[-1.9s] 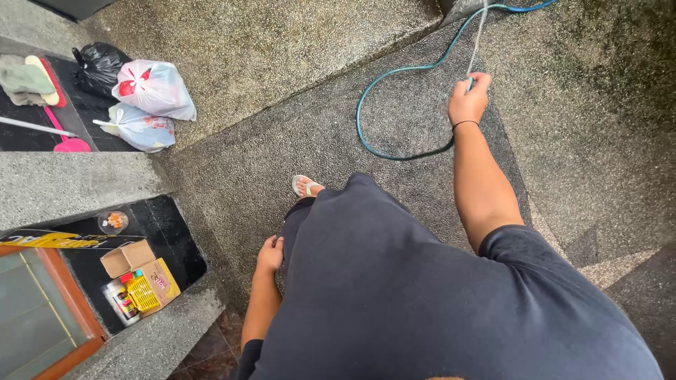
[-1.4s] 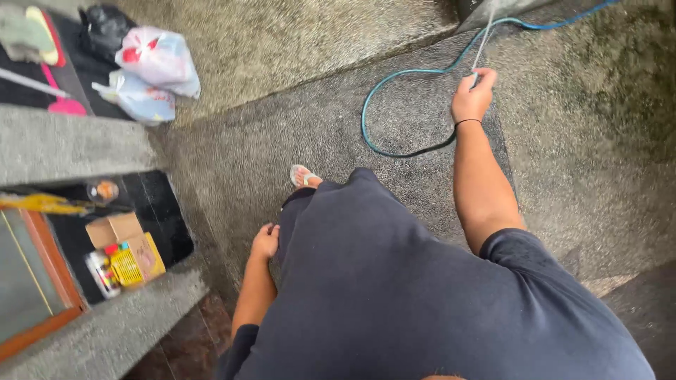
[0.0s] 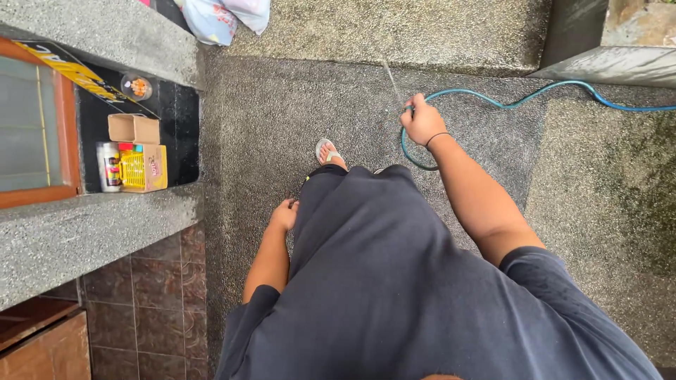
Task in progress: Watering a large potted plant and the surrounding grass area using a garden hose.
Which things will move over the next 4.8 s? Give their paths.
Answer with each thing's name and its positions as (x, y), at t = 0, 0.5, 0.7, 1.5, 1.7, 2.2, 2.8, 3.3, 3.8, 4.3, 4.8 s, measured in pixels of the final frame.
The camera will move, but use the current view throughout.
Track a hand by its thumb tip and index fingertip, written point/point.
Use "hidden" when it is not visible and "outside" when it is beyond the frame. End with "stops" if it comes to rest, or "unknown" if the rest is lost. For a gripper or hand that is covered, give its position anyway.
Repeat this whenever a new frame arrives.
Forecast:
blue-green garden hose: (470, 92) (468, 92) (469, 90) (484, 82) (490, 89) (475, 93) (482, 101) (471, 96) (522, 61) (479, 44) (532, 21)
left hand: (298, 201)/(292, 198) (297, 202)/(291, 197) (296, 204)/(289, 200) (299, 186)/(289, 182) (300, 180)/(290, 177) (301, 186)/(292, 183) (303, 176)/(295, 173) (322, 126)/(311, 124) (321, 87)/(312, 89) (325, 59)/(318, 62) outside
right hand: (403, 113)/(406, 106) (348, 133)/(344, 122) (371, 105)/(374, 96) (382, 117)/(385, 106) (391, 128)/(394, 118) (530, 97)/(541, 96) (551, 83)/(558, 80) (502, 64)/(507, 64) (479, 31)/(484, 27) outside outside

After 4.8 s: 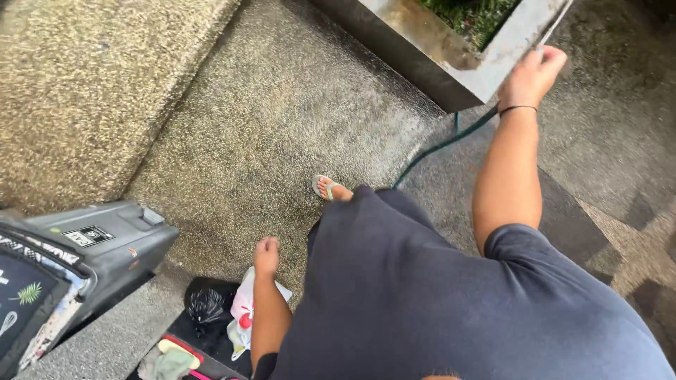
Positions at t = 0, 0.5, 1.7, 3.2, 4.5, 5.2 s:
blue-green garden hose: (441, 145) (428, 139) (400, 133) (399, 100) (420, 105) (418, 103)
left hand: (275, 235)/(270, 234) (272, 221)/(265, 220) (237, 142)/(229, 139) (246, 123)/(238, 121) (253, 131)/(244, 129) (254, 130)/(245, 128)
right hand: (532, 49)/(535, 46) (482, 50)/(485, 48) (435, 56)/(438, 56) (388, 33)/(389, 24) (438, 28)/(442, 22) (433, 26)/(437, 20)

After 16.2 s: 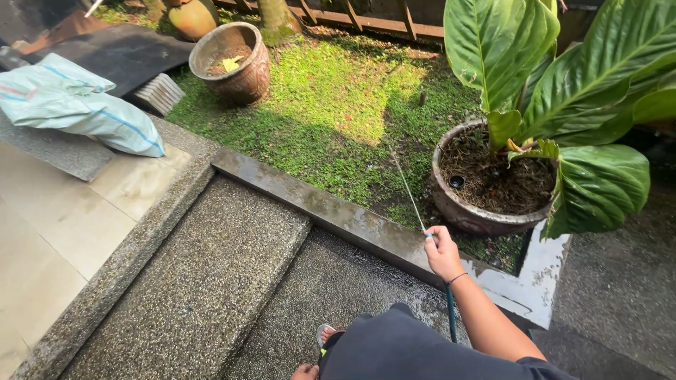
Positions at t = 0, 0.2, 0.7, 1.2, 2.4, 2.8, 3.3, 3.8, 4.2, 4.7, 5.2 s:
right hand: (426, 236)/(427, 234) (430, 237)/(432, 233) (426, 242)/(426, 237) (421, 243)/(421, 238) (424, 241)/(425, 236) (421, 243)/(423, 238) (418, 242)/(419, 238) (413, 248)/(414, 243) stops

